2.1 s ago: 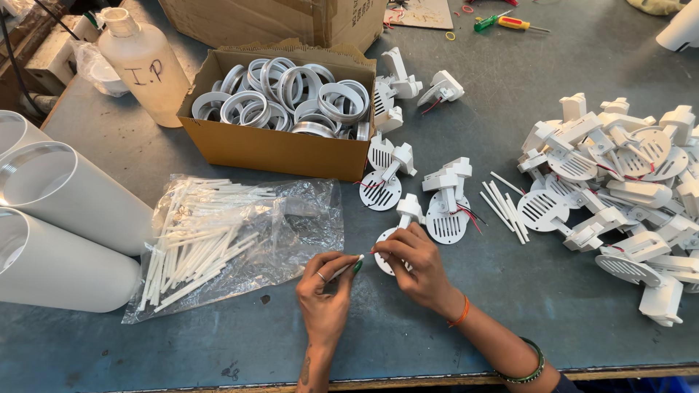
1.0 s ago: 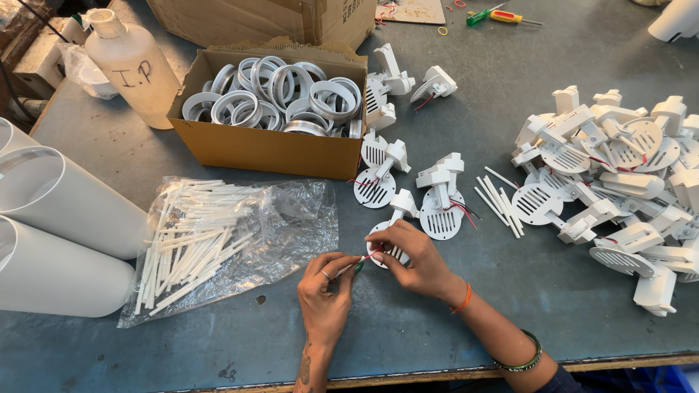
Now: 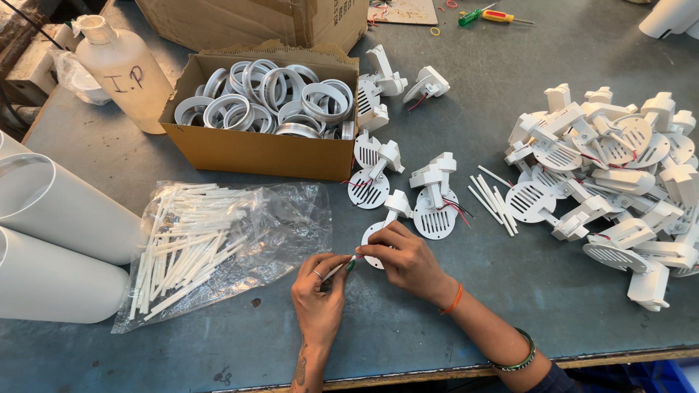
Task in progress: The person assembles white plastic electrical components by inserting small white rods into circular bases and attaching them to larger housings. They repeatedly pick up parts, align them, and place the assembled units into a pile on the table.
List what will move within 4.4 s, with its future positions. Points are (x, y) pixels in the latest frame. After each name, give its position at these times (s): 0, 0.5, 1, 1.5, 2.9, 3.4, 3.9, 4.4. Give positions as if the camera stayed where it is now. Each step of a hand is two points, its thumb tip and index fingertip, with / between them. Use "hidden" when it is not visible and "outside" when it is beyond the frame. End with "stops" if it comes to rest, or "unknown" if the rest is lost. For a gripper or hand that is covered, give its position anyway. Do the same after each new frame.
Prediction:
white slotted disc fixture with housing: (387, 226) (387, 225) (393, 227) (388, 232) (373, 251) (372, 249) stops
small white sleeve rod: (337, 269) (341, 269) (335, 272) (343, 266) (344, 266) (344, 291) (340, 285) (357, 278)
left hand: (346, 264)/(349, 255) (351, 267)/(351, 258) (346, 269)/(347, 258) (350, 264)/(349, 256) (345, 271)/(352, 256) (313, 265)/(322, 260) (311, 280)/(310, 273) (357, 293)/(356, 291)
right hand: (377, 253)/(360, 249) (375, 256)/(360, 252) (376, 263)/(367, 257) (380, 252)/(376, 248) (363, 259)/(363, 252) (369, 260)/(361, 244) (368, 260)/(362, 242) (375, 251)/(362, 230)

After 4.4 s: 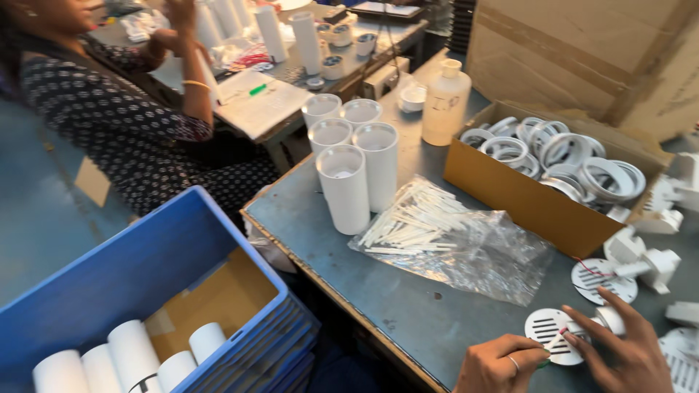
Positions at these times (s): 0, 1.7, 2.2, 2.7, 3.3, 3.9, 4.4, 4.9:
white slotted disc fixture with housing: (570, 332) (542, 314) (529, 314) (519, 314) (535, 322) (548, 315) stops
small white sleeve rod: (553, 343) (571, 326) (577, 323) (586, 334) (576, 327) (577, 326) hidden hidden
left hand: (544, 356)/(545, 352) (549, 329)/(543, 304) unknown
right hand: (569, 343)/(568, 313) (578, 343)/(575, 329) (593, 342)/(592, 319) (591, 342)/(595, 334) (583, 338)/(593, 337) (585, 335)/(589, 334) (582, 337)/(580, 331) (584, 333)/(591, 335)

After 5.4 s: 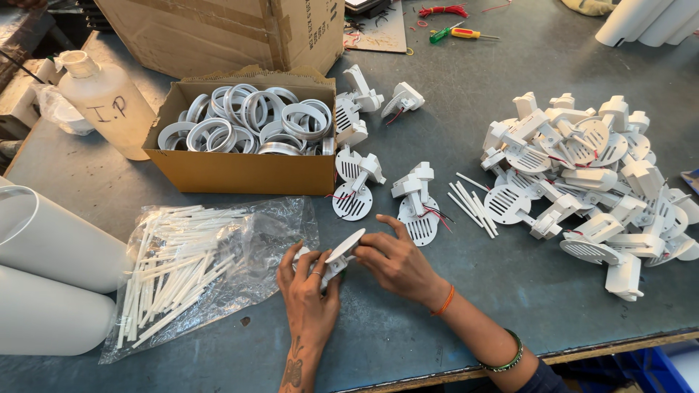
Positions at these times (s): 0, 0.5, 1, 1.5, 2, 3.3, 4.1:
white slotted disc fixture with housing: (333, 261) (340, 263) (336, 263) (340, 266) (486, 139) (644, 145) (644, 145)
white slotted disc fixture with housing: (417, 213) (417, 213) (417, 213) (417, 213) (417, 213) (411, 211) (355, 277)
white slotted disc fixture with housing: (419, 183) (419, 183) (419, 183) (419, 183) (419, 183) (409, 182) (367, 259)
left hand: (337, 277)/(331, 253) (340, 279)/(336, 256) (338, 280)/(333, 256) (345, 281)/(339, 260) (341, 269)/(328, 248) (341, 272)/(338, 258) (371, 299)/(373, 259)
right hand: (359, 260)/(359, 255) (356, 264)/(357, 260) (363, 259)/(366, 253) (374, 252)/(367, 237) (540, 167)/(533, 153) (403, 208)/(418, 183) (375, 257)/(371, 244)

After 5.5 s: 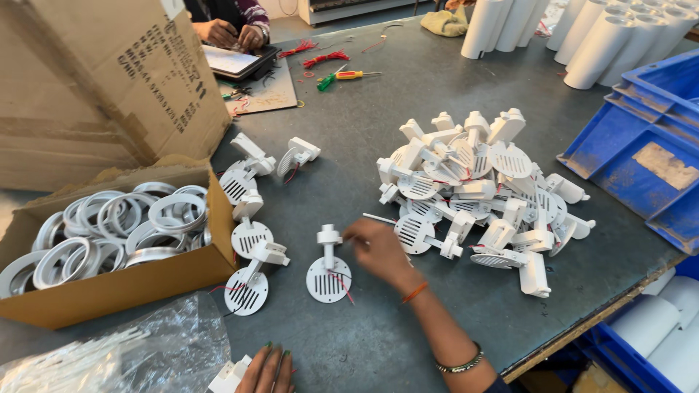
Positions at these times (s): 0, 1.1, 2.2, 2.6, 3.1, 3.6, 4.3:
white slotted disc fixture with housing: (232, 380) outside outside outside outside outside outside
small white sleeve rod: hidden (365, 229) (259, 367) (261, 372) (271, 374) (264, 383) (273, 370)
left hand: (290, 378)/(285, 358) (268, 391)/(267, 378) (244, 388)/(243, 378) outside/(241, 380) outside outside/(250, 391) outside/(230, 389)
right hand: (357, 239)/(347, 236) (372, 234)/(372, 231) (268, 363)/(254, 361) (265, 370)/(263, 367) (271, 385)/(265, 377) stops

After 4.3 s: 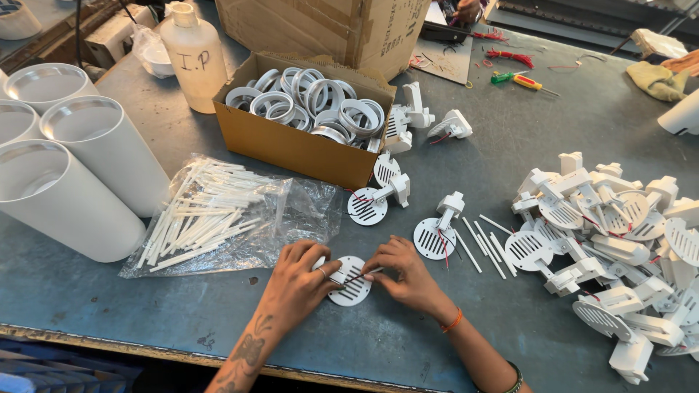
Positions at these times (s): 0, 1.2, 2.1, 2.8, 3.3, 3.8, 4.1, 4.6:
white slotted disc fixture with housing: (341, 277) (340, 264) stops
small white sleeve rod: (374, 272) (355, 272) (353, 273) (351, 273) (354, 274) (356, 274) (351, 273) (359, 273)
right hand: (367, 278)/(365, 274) (361, 277)/(360, 272) (356, 274)/(356, 269) (356, 276)/(351, 268) (357, 276)/(355, 268) (359, 276)/(362, 268) (355, 281)/(354, 269) (361, 283)/(359, 264)

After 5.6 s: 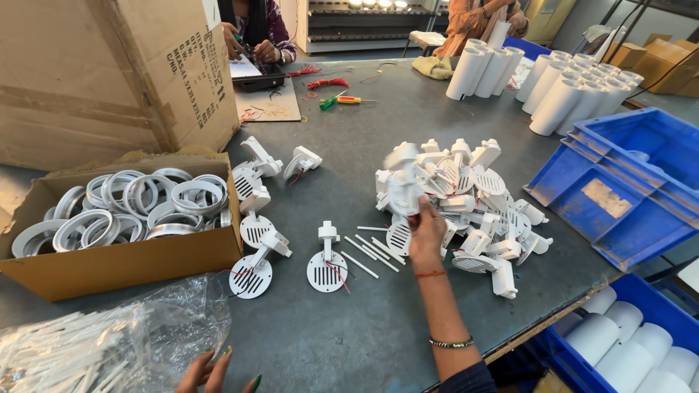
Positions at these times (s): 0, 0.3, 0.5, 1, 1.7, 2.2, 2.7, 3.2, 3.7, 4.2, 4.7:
white slotted disc fixture with housing: (404, 183) (439, 180) (451, 179) (451, 179) (451, 179) hidden hidden hidden hidden hidden hidden
white slotted disc fixture with housing: (327, 261) (327, 261) (327, 261) (327, 261) (330, 254) (298, 331) outside outside outside outside outside
small white sleeve rod: hidden hidden hidden hidden (354, 257) (337, 279) (320, 266) (320, 262) (321, 268) (326, 267) (322, 278)
left hand: (257, 366)/(228, 337) (260, 371)/(241, 346) (256, 376)/(247, 352) (255, 377)/(251, 360) (337, 274)/(338, 268) (320, 346)/(319, 343) outside/(282, 391) outside/(281, 392) outside/(281, 389) outside/(280, 389) outside
right hand: (422, 194)/(417, 194) (442, 195)/(458, 184) (453, 203)/(478, 183) (372, 234)/(375, 214) (359, 262)/(361, 256) (342, 283)/(342, 276) (323, 271)/(318, 263) (321, 266)/(324, 261) (321, 273)/(323, 264) (326, 270)/(325, 263) (316, 282)/(313, 272)

